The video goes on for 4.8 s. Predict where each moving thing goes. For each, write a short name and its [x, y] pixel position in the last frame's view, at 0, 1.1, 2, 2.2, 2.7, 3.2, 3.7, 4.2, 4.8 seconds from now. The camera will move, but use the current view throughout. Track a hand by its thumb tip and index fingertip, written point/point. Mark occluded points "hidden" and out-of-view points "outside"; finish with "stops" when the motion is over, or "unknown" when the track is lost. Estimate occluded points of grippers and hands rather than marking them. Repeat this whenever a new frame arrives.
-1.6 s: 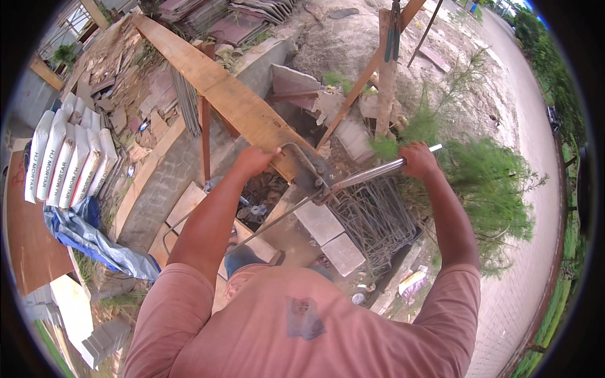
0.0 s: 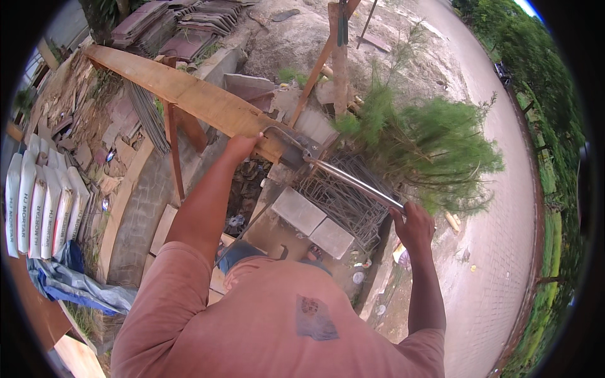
steel pipe rebar bending lever: [357, 182] [356, 172] [357, 197] [330, 207] [373, 190] [364, 262] [351, 284] [365, 293] [268, 218]
bent rebar stirrup: [269, 203] [288, 181] [275, 193] [252, 205] [284, 194] [339, 194] [390, 190] hidden hidden
left hand: [263, 134]/[255, 150] [262, 133]/[254, 151] [274, 122]/[267, 138] [262, 126]/[253, 143] [255, 135]/[251, 157] [325, 211]/[308, 211] [370, 193]/[366, 194] [304, 217]/[297, 203] [229, 296]/[217, 299]
right hand: [394, 210]/[406, 215] [393, 193]/[406, 195] [377, 234]/[388, 247] [341, 256]/[349, 265] [378, 243]/[384, 249] [365, 274]/[366, 279] [353, 300]/[353, 309] [361, 309]/[362, 313] [310, 229]/[319, 229]

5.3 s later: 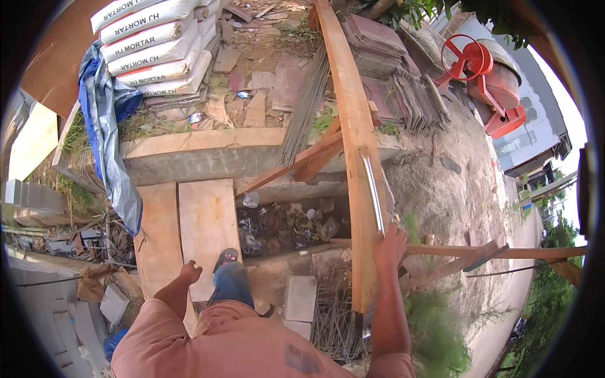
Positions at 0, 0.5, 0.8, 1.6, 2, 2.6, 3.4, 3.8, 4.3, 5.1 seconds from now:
steel pipe rebar bending lever: [374, 194] [372, 207] [365, 216] [366, 213] [366, 201] [361, 179] [374, 333] [387, 345] [384, 343] [371, 346]
long thin rebar rod: hidden hidden hidden [273, 188] [262, 172] [218, 212] [344, 240] [359, 309] [363, 304] [364, 301]
left hand: [201, 268]/[193, 263] [271, 166]/[268, 166] [273, 158]/[269, 159] [249, 276]/[245, 274] [244, 228]/[243, 237] [196, 290]/[194, 292] [326, 294]/[327, 296] [361, 330]/[360, 332] [362, 334]/[357, 336] [332, 322]/[327, 320]
right hand: [378, 234]/[388, 228] [369, 233]/[385, 227] [366, 236]/[383, 232] [367, 238]/[382, 228] [369, 225]/[381, 221] [364, 200]/[364, 207] [349, 358]/[351, 358] [360, 367]/[362, 366] [362, 367]/[364, 366] [347, 361]/[351, 363]

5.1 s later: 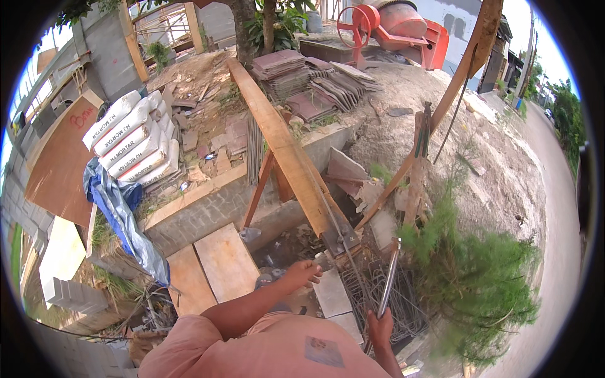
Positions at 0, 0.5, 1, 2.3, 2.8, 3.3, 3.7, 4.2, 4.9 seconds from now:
steel pipe rebar bending lever: [388, 285] [418, 354] [406, 324] [385, 281] [399, 260] [398, 251] [397, 256] [387, 250] [387, 239]
long thin rebar rod: [340, 236] [344, 245] [342, 243] [345, 247] [346, 247] [346, 248] [344, 252] [337, 258] [343, 250]
left hand: [319, 266]/[319, 270] [326, 189]/[314, 178] [327, 194]/[318, 180] [328, 194]/[323, 181] unknown
right hand: [370, 311]/[378, 314] outside [385, 353]/[392, 351] [403, 298]/[410, 297] [418, 258]/[419, 256] [416, 245]/[414, 242] [415, 253]/[416, 250] [424, 247]/[427, 244] [424, 244]/[426, 244]

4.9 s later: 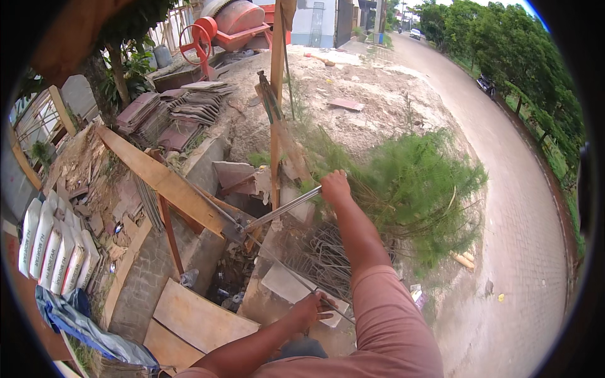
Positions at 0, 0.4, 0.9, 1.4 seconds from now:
steel pipe rebar bending lever: [288, 206] [292, 203] [295, 198] [301, 215]
long thin rebar rod: [252, 238] [254, 242] [263, 239] [253, 259]
left hand: [321, 293]/[328, 299] [308, 308]/[311, 311] [372, 371]/[381, 377] outside
right hand: [325, 189]/[327, 188] [334, 194]/[337, 193] [336, 190]/[341, 188] [343, 221]/[349, 218]

